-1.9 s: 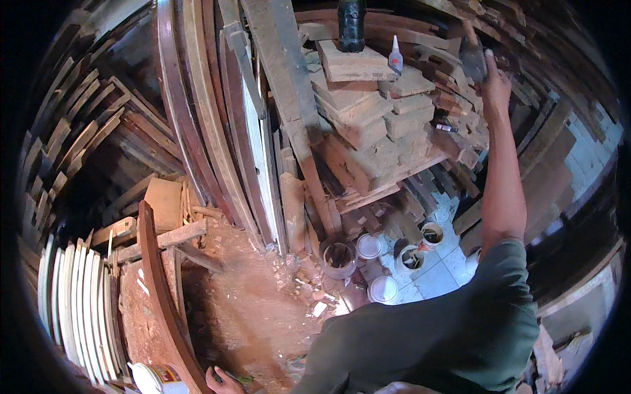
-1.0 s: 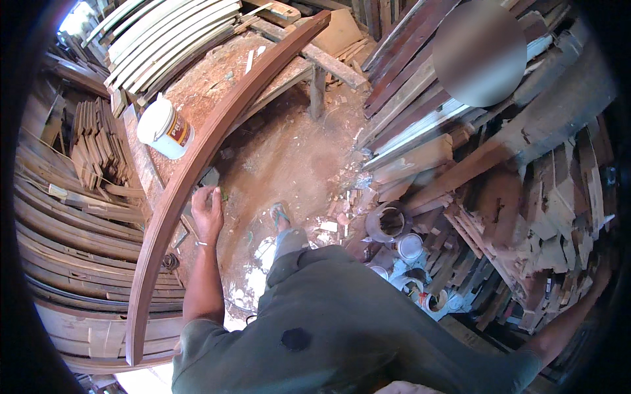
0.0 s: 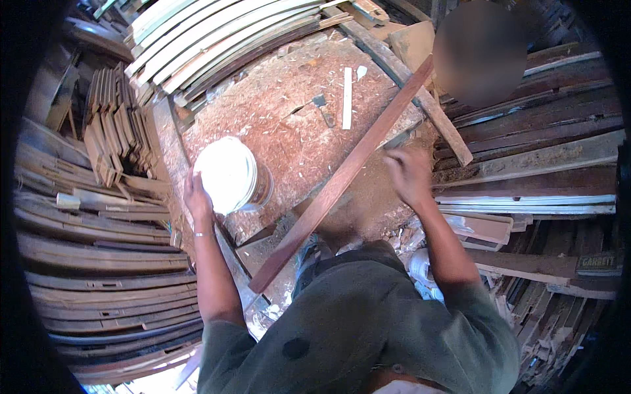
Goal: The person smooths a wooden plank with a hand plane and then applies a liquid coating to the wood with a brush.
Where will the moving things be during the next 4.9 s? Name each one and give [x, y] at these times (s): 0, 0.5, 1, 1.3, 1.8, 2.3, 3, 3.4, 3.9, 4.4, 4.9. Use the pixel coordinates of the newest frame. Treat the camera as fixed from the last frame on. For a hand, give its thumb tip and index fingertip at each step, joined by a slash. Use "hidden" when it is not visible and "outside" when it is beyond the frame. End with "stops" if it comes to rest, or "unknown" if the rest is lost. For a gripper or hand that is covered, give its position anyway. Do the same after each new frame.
white plastic bucket of wood filler: [245, 184] [252, 176] [295, 134] [311, 119] [300, 127] [287, 123] stops
round white bucket lid: [223, 175] [228, 172] [270, 129] [283, 113] [273, 123] [252, 129] [248, 187] stops
putty knife with wooden handle: [323, 109] [323, 103] [380, 72] [417, 91] [448, 72] [438, 65] [308, 95] [287, 143] [290, 143] [283, 146] [293, 109]
left hand: [198, 173]/[198, 168] [194, 183]/[208, 174] [238, 151]/[240, 150] [287, 120]/[261, 101] [286, 116]/[236, 121] [251, 118]/[230, 127] [236, 204]/[232, 210] [277, 205]/[264, 207] [285, 202]/[274, 204] [286, 202]/[274, 203] [287, 203]/[280, 205]
right hand: [392, 165]/[395, 156] [319, 119]/[320, 111] [382, 80]/[378, 78] [417, 100]/[412, 100] [447, 81]/[447, 79] [441, 74]/[440, 72] [314, 100]/[307, 102] [277, 141]/[281, 141] [282, 142]/[285, 138] [277, 144]/[280, 142] [305, 110]/[295, 109]

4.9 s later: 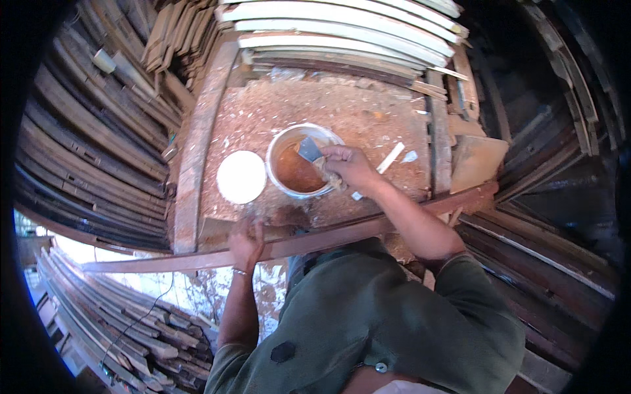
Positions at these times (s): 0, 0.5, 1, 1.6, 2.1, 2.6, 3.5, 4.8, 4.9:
putty knife with wooden handle: [317, 158] [463, 199] [482, 200] [475, 198] [476, 197] [484, 195] [477, 192] [472, 196] [468, 203]
left hand: [261, 221]/[254, 218] [358, 212]/[353, 207] [360, 202]/[344, 200] stops
right hand: [325, 166]/[320, 156] [466, 213]/[466, 198] [483, 210]/[483, 200] [482, 210]/[477, 199] [484, 209]/[477, 199] [492, 202]/[487, 196] [487, 197]/[479, 190] [469, 204]/[469, 199] [465, 209]/[465, 204]

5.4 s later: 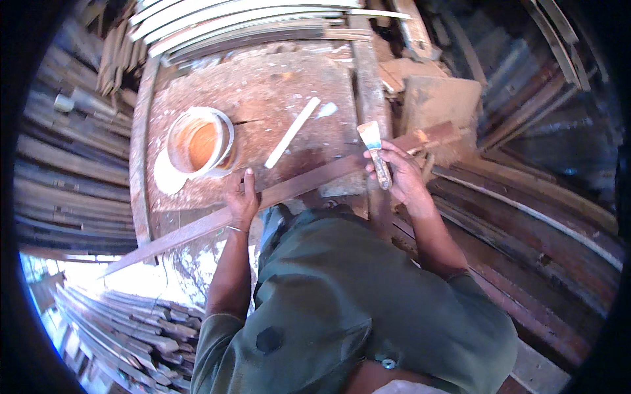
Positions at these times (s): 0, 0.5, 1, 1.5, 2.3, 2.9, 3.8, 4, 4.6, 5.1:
long reddish-brown wooden plank: [276, 193] [276, 193] [276, 193] [276, 193] [276, 193] [276, 193] [276, 193] [276, 193] [269, 185] [278, 206]
white plastic bucket of wood filler: [202, 144] [207, 142] [208, 142] [211, 140] [214, 151] stops
round white bucket lid: [168, 175] [168, 175] [168, 175] [168, 175] [167, 173] [167, 165] [189, 144] stops
putty knife with wooden handle: [376, 153] [230, 137] [254, 144] [243, 149] [313, 104] [303, 128] [313, 161] [336, 160] [370, 191] [357, 215]
left hand: [249, 172]/[249, 172] [180, 160]/[183, 166] [182, 157]/[186, 164] [186, 157]/[190, 162] [171, 166]/[171, 172] [160, 171]/[161, 171] [218, 160]/[208, 158] [215, 167]/[201, 156] [158, 224]/[166, 233] [177, 252]/[181, 245]
right hand: [382, 152]/[372, 142] [243, 143]/[234, 130] [253, 142]/[254, 147] [236, 156]/[235, 147] [312, 102]/[314, 111] [305, 129]/[303, 133] [320, 169]/[318, 169] [335, 172]/[336, 169] [378, 179]/[373, 185] [369, 193]/[360, 196]

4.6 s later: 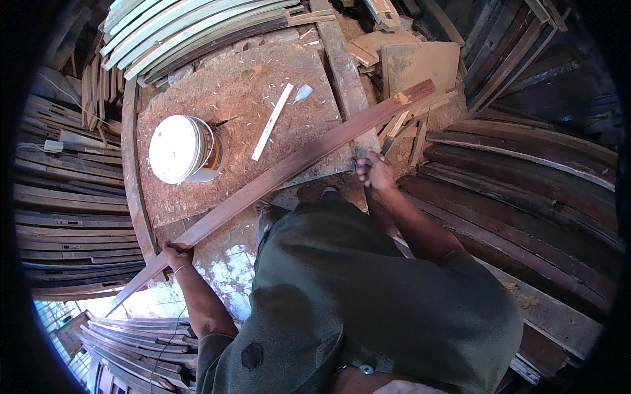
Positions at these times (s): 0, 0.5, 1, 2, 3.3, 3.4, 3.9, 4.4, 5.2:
long reddish-brown wooden plank: [266, 181] [278, 201] [255, 218] [215, 232] [168, 257] [171, 253] [230, 228] [202, 233] [172, 238]
putty knife with wooden handle: [362, 164] [353, 192] [360, 187] [357, 176] [180, 255] [186, 250] [222, 163] [188, 107] [149, 172]
left hand: [162, 239]/[171, 247] [185, 262]/[188, 255] [190, 265]/[191, 258] [183, 242]/[188, 240] [134, 271]/[145, 267] [136, 269]/[148, 264] [162, 259]/[170, 254] [171, 244]/[187, 241] [191, 300]/[197, 298]
right hand: [367, 150]/[364, 157] [362, 166]/[354, 172] [366, 164]/[363, 168] [358, 163]/[357, 156] [200, 249]/[188, 234] [207, 247]/[193, 231] [224, 158]/[234, 150] [202, 94]/[201, 82] [152, 191]/[147, 170]

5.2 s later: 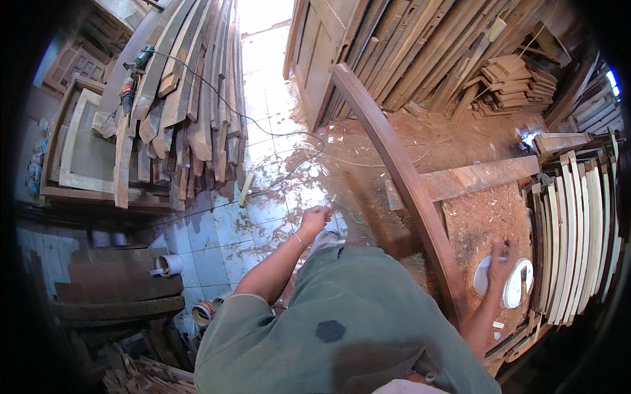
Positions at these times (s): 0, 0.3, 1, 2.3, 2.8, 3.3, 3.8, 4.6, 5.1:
long reddish-brown wooden plank: [424, 217] [418, 195] [406, 199] [416, 223] [422, 262] [452, 269] stops
left hand: [330, 206]/[332, 213] [310, 174]/[311, 176] [341, 77]/[339, 72] [331, 88]/[346, 82] [352, 127]/[365, 120] [372, 120]/[381, 130] [387, 134]/[420, 137] [325, 182]/[334, 180] [309, 190]/[317, 181]
right hand: [496, 242]/[508, 239] [410, 205]/[431, 189] [410, 220]/[428, 204] [374, 136]/[370, 165] [390, 185]/[386, 203] [264, 209]/[260, 212] [194, 312]/[192, 313] unknown

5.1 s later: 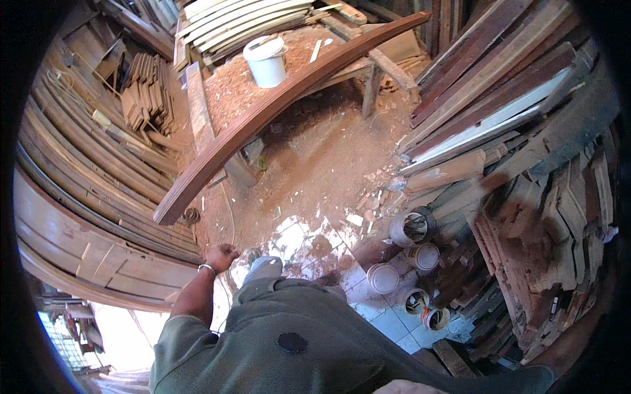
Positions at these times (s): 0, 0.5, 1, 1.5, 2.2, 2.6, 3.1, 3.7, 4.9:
dark wooden hand plane: hidden hidden [349, 261] [208, 209] [191, 234] [160, 233] [162, 220] [192, 213] [158, 229]
long reddish-brown wooden plank: [266, 106] [266, 106] [236, 146] [224, 156] [198, 178] stops
left hand: [239, 255]/[233, 251] [232, 238]/[229, 237] [165, 220]/[164, 217] [179, 223]/[170, 210] [156, 206]/[160, 203] [141, 260]/[142, 230] [158, 242]/[160, 208] [153, 210]/[154, 189] [152, 244]/[153, 220]

